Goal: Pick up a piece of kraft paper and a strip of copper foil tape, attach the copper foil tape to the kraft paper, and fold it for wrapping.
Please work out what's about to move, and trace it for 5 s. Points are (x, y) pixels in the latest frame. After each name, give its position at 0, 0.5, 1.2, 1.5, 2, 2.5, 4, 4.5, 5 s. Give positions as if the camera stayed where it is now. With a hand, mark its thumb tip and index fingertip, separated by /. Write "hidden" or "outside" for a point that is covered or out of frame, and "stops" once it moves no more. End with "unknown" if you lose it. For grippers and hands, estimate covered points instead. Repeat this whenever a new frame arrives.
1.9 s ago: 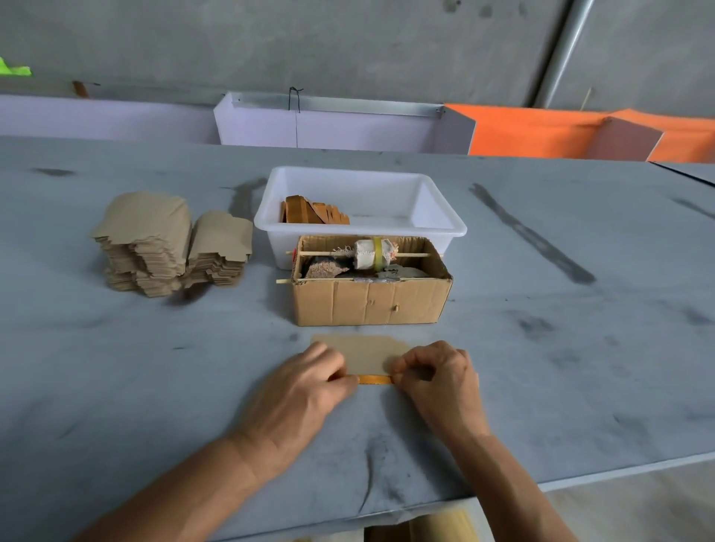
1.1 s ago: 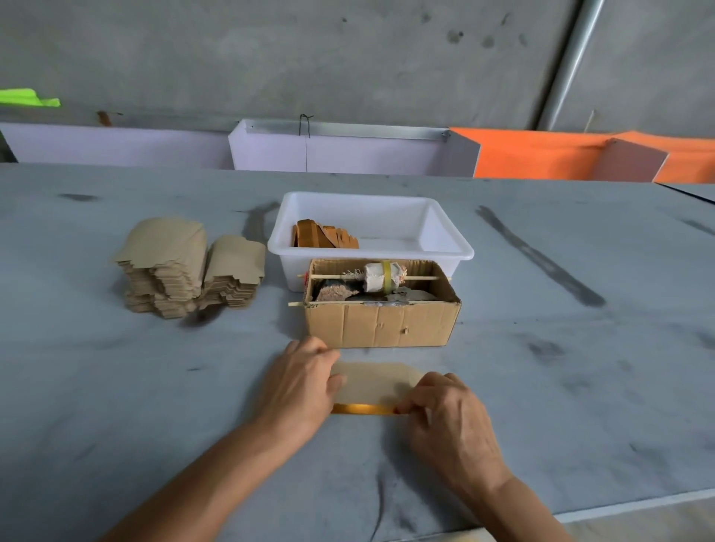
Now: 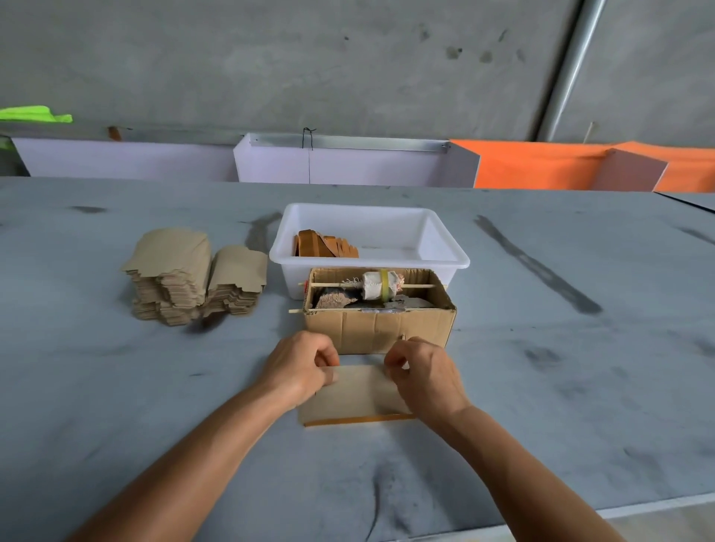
copper foil and kraft paper blank: (360, 394) (358, 398) (357, 404) (359, 405) (354, 401) (360, 401) (372, 311) (381, 319) (372, 324)
left hand: (339, 376)/(338, 366) (339, 370)/(341, 368) (313, 407)/(330, 407) (344, 381)/(338, 382) (335, 433)/(335, 399) (347, 416)/(350, 390) (344, 309)/(347, 313) (359, 319)/(353, 323) (351, 331)/(349, 327)
right hand: (395, 363)/(384, 363) (386, 366)/(377, 372) (385, 385)/(370, 391) (385, 388)/(363, 389) (389, 387)/(371, 376) (383, 407)/(389, 407) (419, 315)/(412, 323) (413, 322)/(408, 324) (403, 345)/(407, 350)

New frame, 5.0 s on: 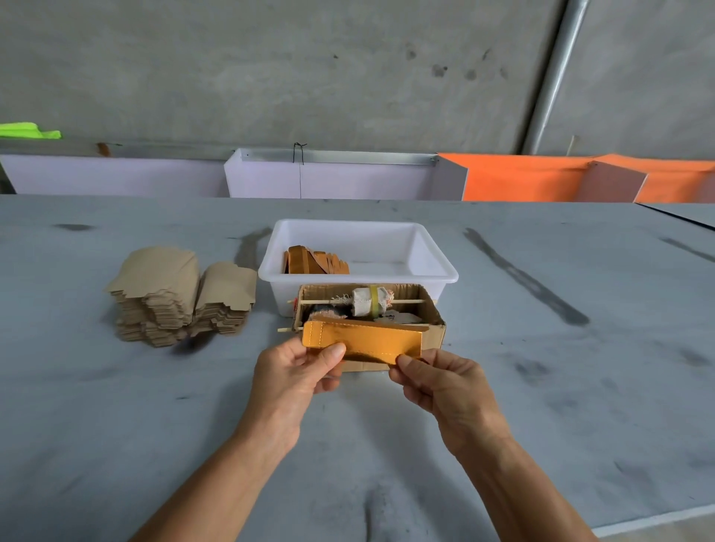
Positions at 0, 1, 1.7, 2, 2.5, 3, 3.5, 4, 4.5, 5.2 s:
copper foil and kraft paper blank: (363, 341) (367, 352) (378, 371) (376, 370) (371, 363) (369, 360) (367, 360) (354, 361) (352, 362) (325, 336)
left hand: (342, 348)/(340, 344) (357, 366)/(326, 329) (342, 350)/(363, 378) (357, 387)/(361, 368) (351, 388)/(356, 356) (356, 388)/(355, 359) (357, 372)/(338, 350) (343, 368)/(333, 366) (326, 355)/(325, 365) (331, 343)/(325, 336)
right hand: (394, 362)/(398, 367) (375, 367)/(387, 348) (388, 381)/(398, 364) (379, 391)/(374, 376) (368, 388)/(363, 384) (366, 377)/(373, 386) (366, 368)/(376, 372) (369, 367)/(366, 372) (375, 367)/(374, 376) (411, 304)/(403, 316)

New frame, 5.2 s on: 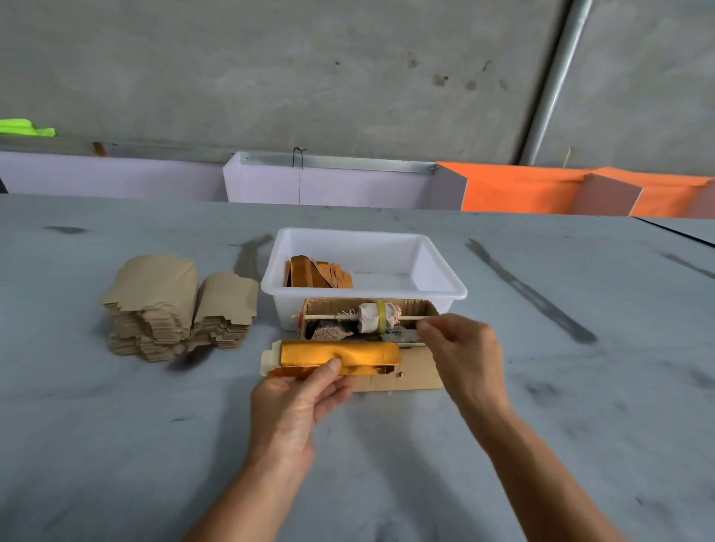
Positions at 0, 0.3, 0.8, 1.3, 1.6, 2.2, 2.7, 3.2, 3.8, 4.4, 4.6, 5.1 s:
copper foil and kraft paper blank: (334, 358) (336, 359) (332, 362) (334, 366) (338, 363) (340, 361) (340, 359) (339, 362) (336, 373) (332, 375) (332, 375) (344, 377)
left hand: (340, 365)/(334, 357) (341, 366)/(336, 360) (337, 368)/(330, 363) (339, 373)/(331, 367) (345, 369)/(334, 365) (342, 363)/(334, 363) (342, 362)/(332, 365) (343, 366)/(336, 364) (343, 380)/(336, 376) (338, 382)/(332, 377) (338, 382)/(332, 376) (353, 384)/(349, 381)
right hand: (423, 325)/(415, 338) (388, 325)/(403, 325) (383, 334)/(399, 322) (385, 332)/(402, 322) (376, 323)/(394, 315) (390, 334)/(395, 318) (388, 354)/(399, 338) (386, 362)/(402, 350) (394, 374)/(398, 373) (392, 367)/(400, 372) (394, 374)/(402, 376) (374, 400)/(386, 398)

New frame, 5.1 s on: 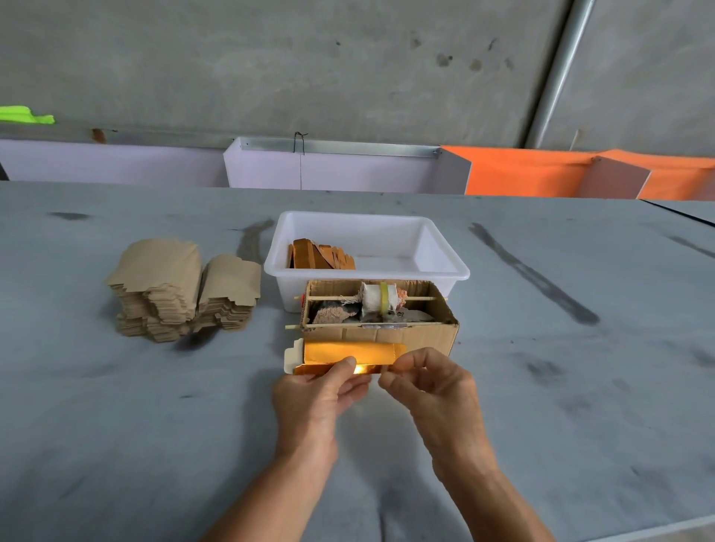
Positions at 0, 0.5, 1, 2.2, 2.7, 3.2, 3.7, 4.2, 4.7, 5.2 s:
copper foil and kraft paper blank: (346, 355) (351, 362) (347, 362) (344, 370) (345, 369) (354, 361) (366, 369) (372, 370) stops
left hand: (356, 362)/(351, 359) (356, 365)/(362, 370) (352, 365)/(357, 369) (363, 365)/(356, 363) (360, 363)/(343, 359) (363, 353)/(341, 348) (370, 360)/(346, 353) (376, 367)/(362, 363) (372, 365)/(362, 368) (358, 369)/(345, 368)
right hand: (376, 377)/(388, 374) (363, 382)/(364, 370) (359, 382)/(357, 364) (357, 389)/(347, 365) (356, 386)/(394, 322) (359, 379)/(412, 327) (369, 385)/(390, 364) (383, 383)/(378, 390) (372, 374)/(385, 375) (376, 367)/(390, 368)

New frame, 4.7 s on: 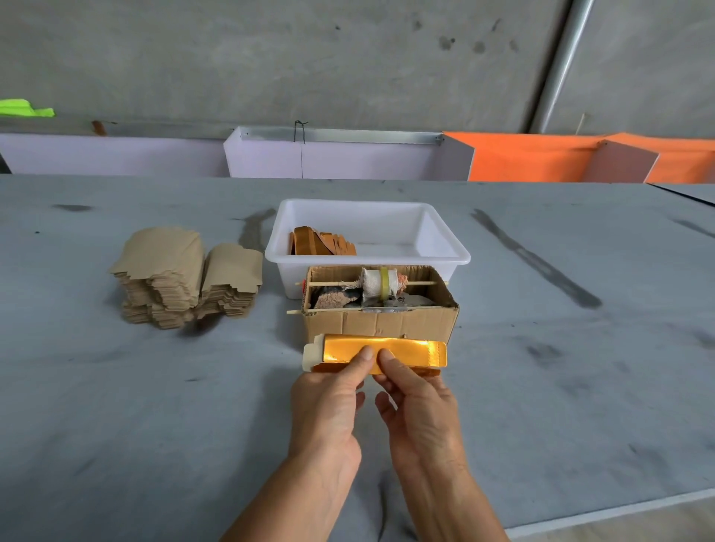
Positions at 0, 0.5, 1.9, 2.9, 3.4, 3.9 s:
copper foil and kraft paper blank: (377, 353) (376, 352) (308, 205) (280, 232) (280, 232) hidden
copper foil and kraft paper blank: hidden hidden hidden (221, 238) (227, 248) (206, 242)
left hand: (373, 346)/(363, 349) (359, 350)/(346, 350) (292, 223)/(295, 234) (185, 240)/(203, 217) (181, 251)/(199, 235) (181, 244)/(189, 225)
right hand: (373, 355)/(385, 355) (377, 349)/(390, 349) (321, 220)/(323, 215) (219, 270)/(218, 263) (218, 277)/(216, 274) (232, 232)/(237, 241)

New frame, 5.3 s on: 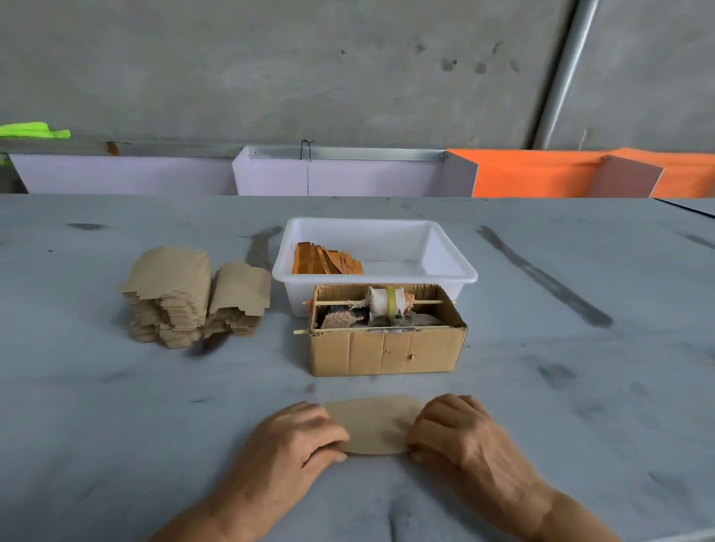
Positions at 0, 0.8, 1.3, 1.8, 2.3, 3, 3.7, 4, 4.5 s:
copper foil and kraft paper blank: (374, 425) (380, 435) (381, 437) (380, 434) (380, 435) (367, 433) (368, 440) stops
left hand: (347, 463)/(340, 456) (348, 448)/(340, 458) (342, 450)/(332, 447) (349, 497)/(356, 502) (317, 469)/(328, 471) (350, 423)/(348, 402) (342, 398)/(352, 406) (308, 471)/(321, 464) (313, 422)/(348, 408)
right hand: (414, 460)/(414, 459) (417, 438)/(417, 445) (413, 446)/(430, 449) (399, 470)/(394, 484) (441, 490)/(425, 484) (396, 388)/(380, 389) (408, 414)/(400, 424) (414, 425)/(390, 428) (425, 434)/(395, 430)

